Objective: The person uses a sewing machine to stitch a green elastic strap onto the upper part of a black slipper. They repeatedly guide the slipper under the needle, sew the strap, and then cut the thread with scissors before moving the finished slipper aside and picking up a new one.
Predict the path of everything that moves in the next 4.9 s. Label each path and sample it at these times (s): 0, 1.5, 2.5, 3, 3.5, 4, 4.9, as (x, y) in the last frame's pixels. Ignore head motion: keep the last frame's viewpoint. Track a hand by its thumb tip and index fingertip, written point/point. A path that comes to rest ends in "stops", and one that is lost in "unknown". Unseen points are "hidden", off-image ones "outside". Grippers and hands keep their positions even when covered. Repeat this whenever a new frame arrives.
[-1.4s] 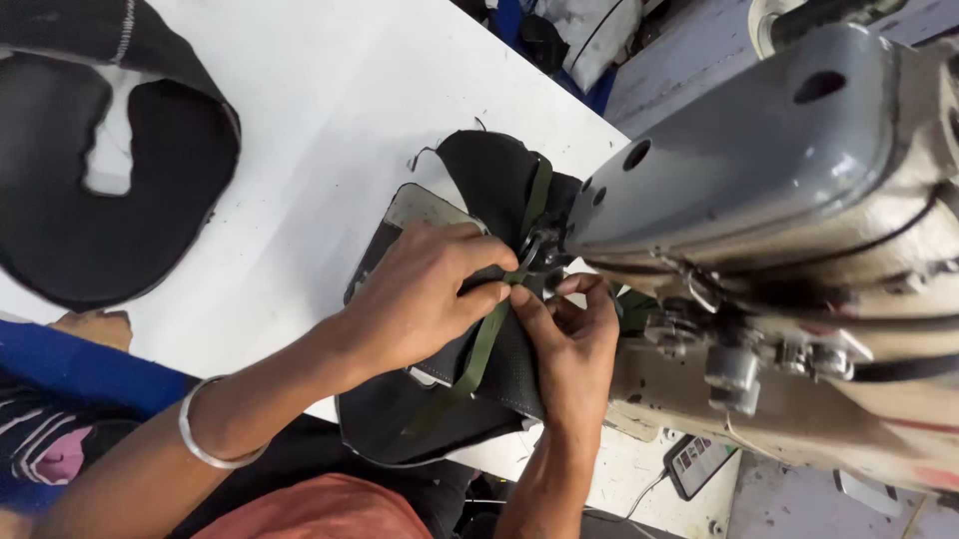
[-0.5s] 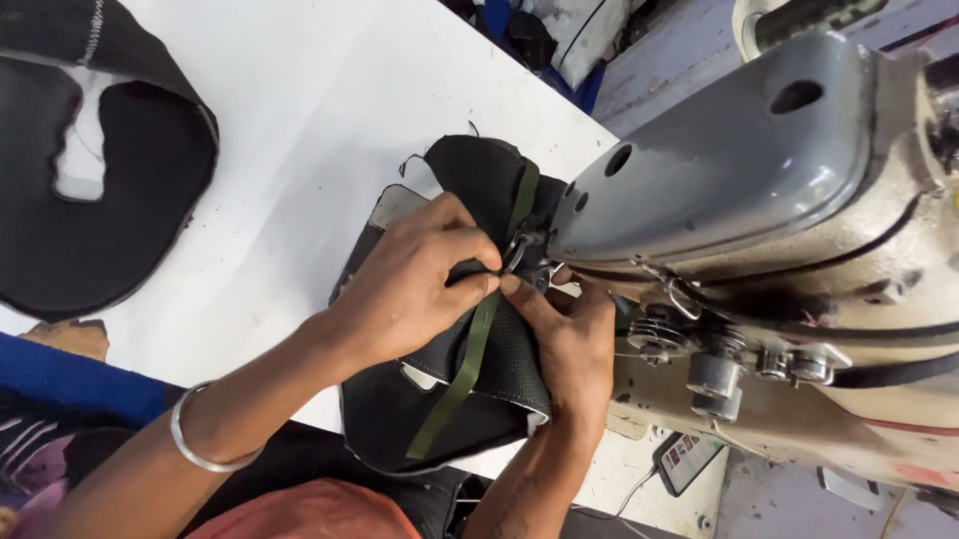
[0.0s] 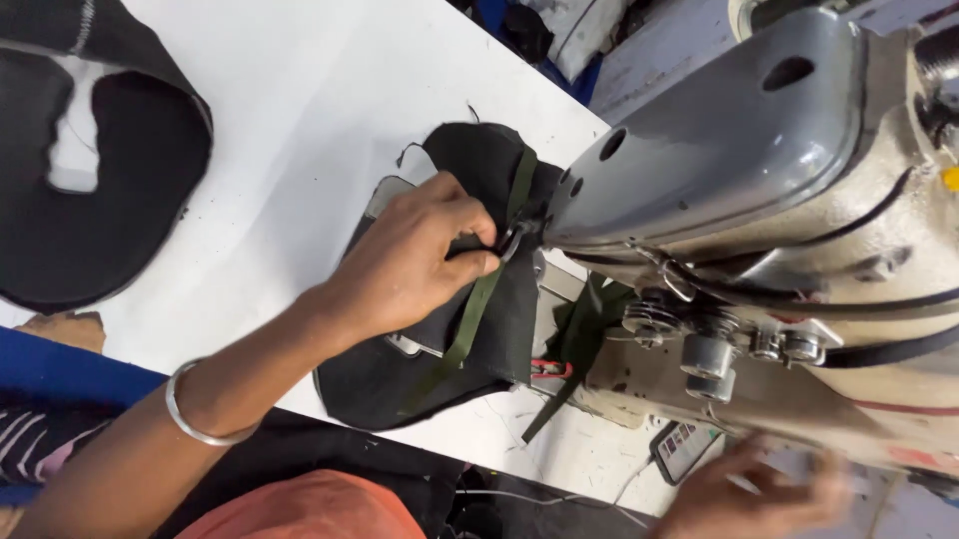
black slipper upper: (427, 341) (418, 395) (434, 362) (373, 166) (336, 178) (331, 172) (276, 142)
green elastic strap: (465, 332) (493, 376) (471, 362) (388, 176) (385, 182) (386, 180) (427, 269)
red thread scissors: (548, 368) (548, 368) (548, 368) hidden hidden hidden (476, 334)
small black fabric piece with green strap: (487, 168) (487, 168) (497, 183) (508, 316) (540, 332) stops
left hand: (493, 264)/(485, 243) (474, 349)/(486, 324) (500, 219)/(516, 162) (472, 277)/(477, 242) (479, 269)/(482, 227) (447, 301)/(440, 253) (373, 270)/(364, 226)
right hand: (766, 430)/(827, 458) (534, 345)/(522, 264) (497, 306)/(489, 314) (547, 273)/(550, 272) (615, 416)/(599, 413) (527, 385)/(532, 365) (492, 320)/(442, 352)

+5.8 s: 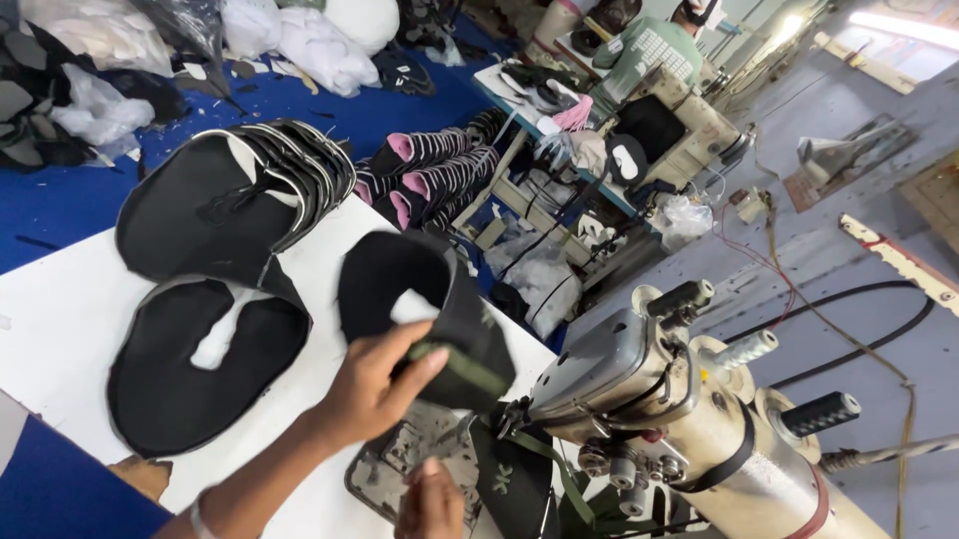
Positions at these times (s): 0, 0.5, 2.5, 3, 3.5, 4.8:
black slipper upper: (423, 317) (463, 230) hidden hidden hidden hidden
black slipper upper: (207, 356) (207, 356) (253, 433) (252, 474) (387, 524) (416, 530)
green elastic strap: (465, 367) (501, 250) hidden hidden hidden hidden
red thread scissors: (432, 457) (387, 491) stops
left hand: (439, 359)/(444, 327) (470, 359)/(471, 331) (286, 491)/(275, 443) (302, 424)/(298, 399) (428, 473)/(442, 471) (449, 494)/(448, 487)
right hand: (424, 472)/(418, 471) (489, 530)/(520, 519) unknown

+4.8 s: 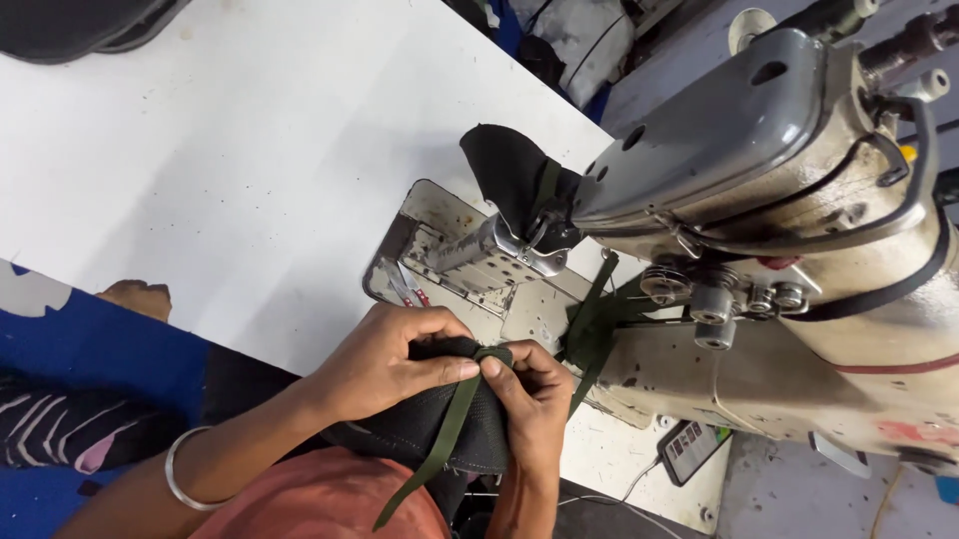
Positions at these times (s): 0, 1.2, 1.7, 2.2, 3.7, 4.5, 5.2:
black slipper upper: (435, 412) (454, 323) (457, 315) (459, 306) (457, 297) (446, 334) (435, 354)
green elastic strap: (447, 434) (492, 308) (489, 309) (493, 306) (499, 336) (512, 325) (510, 331)
left hand: (473, 369)/(471, 356) (513, 258)/(513, 244) (514, 256)/(504, 243) (522, 255)/(517, 220) (496, 334)/(508, 314) (492, 317)/(507, 301) (486, 326)/(505, 311)
right hand: (488, 361)/(492, 362) (524, 262)/(556, 264) (585, 294)/(618, 293) (598, 374)/(673, 352) (536, 319)/(536, 252) (599, 408)/(628, 345) (618, 448)/(606, 432)

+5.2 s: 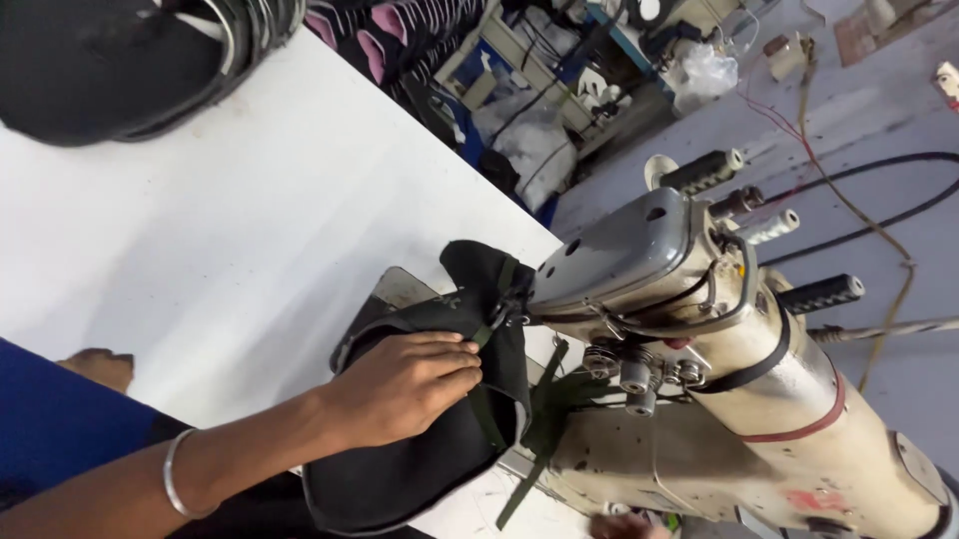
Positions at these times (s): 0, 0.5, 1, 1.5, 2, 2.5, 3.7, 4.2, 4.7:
black slipper upper: (420, 412) (420, 415) (453, 235) (408, 239) (372, 240) (348, 170) (468, 208) (463, 188) hidden
green elastic strap: (482, 392) (446, 429) (456, 236) (413, 242) (375, 232) (423, 262) (493, 263) hidden hidden
red thread scissors: hidden hidden hidden hidden hidden (417, 334) (469, 326) (413, 339) (400, 310)
small black fabric piece with green strap: (485, 273) (485, 273) (504, 369) (509, 353) (504, 352) (504, 352) (504, 352) (504, 352) (486, 284)
left hand: (463, 387)/(478, 376) (491, 374)/(487, 358) (485, 324)/(490, 296) (488, 309)/(486, 285) (422, 284)/(418, 260) (403, 251)/(402, 230) (474, 250)/(489, 228) (480, 234)/(473, 189) (480, 329)/(489, 301)
right hand: (571, 514)/(560, 500) (469, 362)/(461, 359) (530, 332)/(534, 345) (554, 327)/(561, 316) (386, 367)/(393, 344) (455, 340)/(404, 363) (477, 322)/(451, 347) (404, 352)/(406, 352) (506, 354)/(511, 324)

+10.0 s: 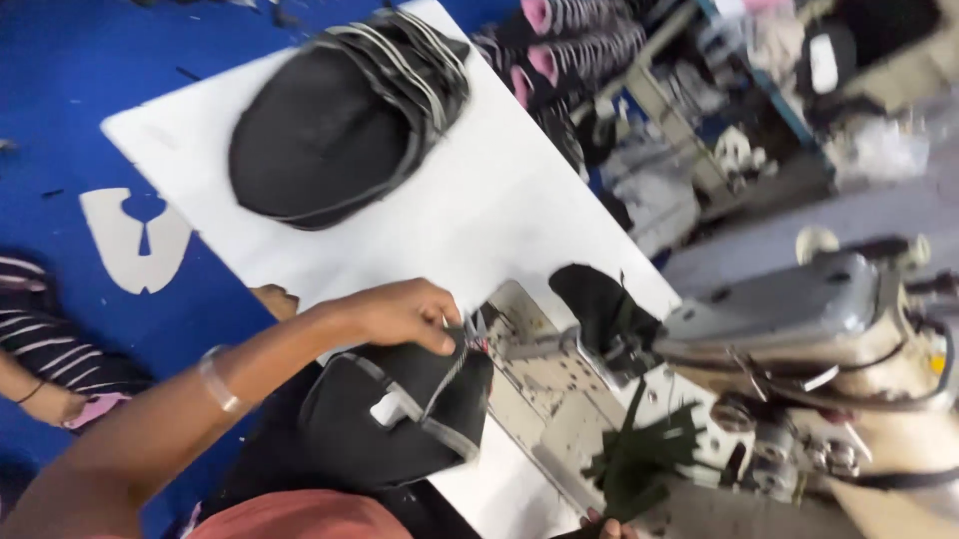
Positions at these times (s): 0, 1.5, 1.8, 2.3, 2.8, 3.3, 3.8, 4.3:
black slipper upper: (397, 407) (448, 461) (449, 463) (478, 488) (484, 487) (512, 430) (519, 404) (518, 398)
green elastic strap: hidden (469, 507) (467, 508) (458, 517) (461, 509) (526, 431) (528, 413) (533, 403)
left hand: (445, 351)/(448, 336) (490, 432)/(496, 414) (493, 445)/(499, 419) (502, 461)/(501, 429) (505, 447)/(505, 429) (566, 388)/(571, 371) (568, 365)/(570, 352) (575, 359)/(570, 346)

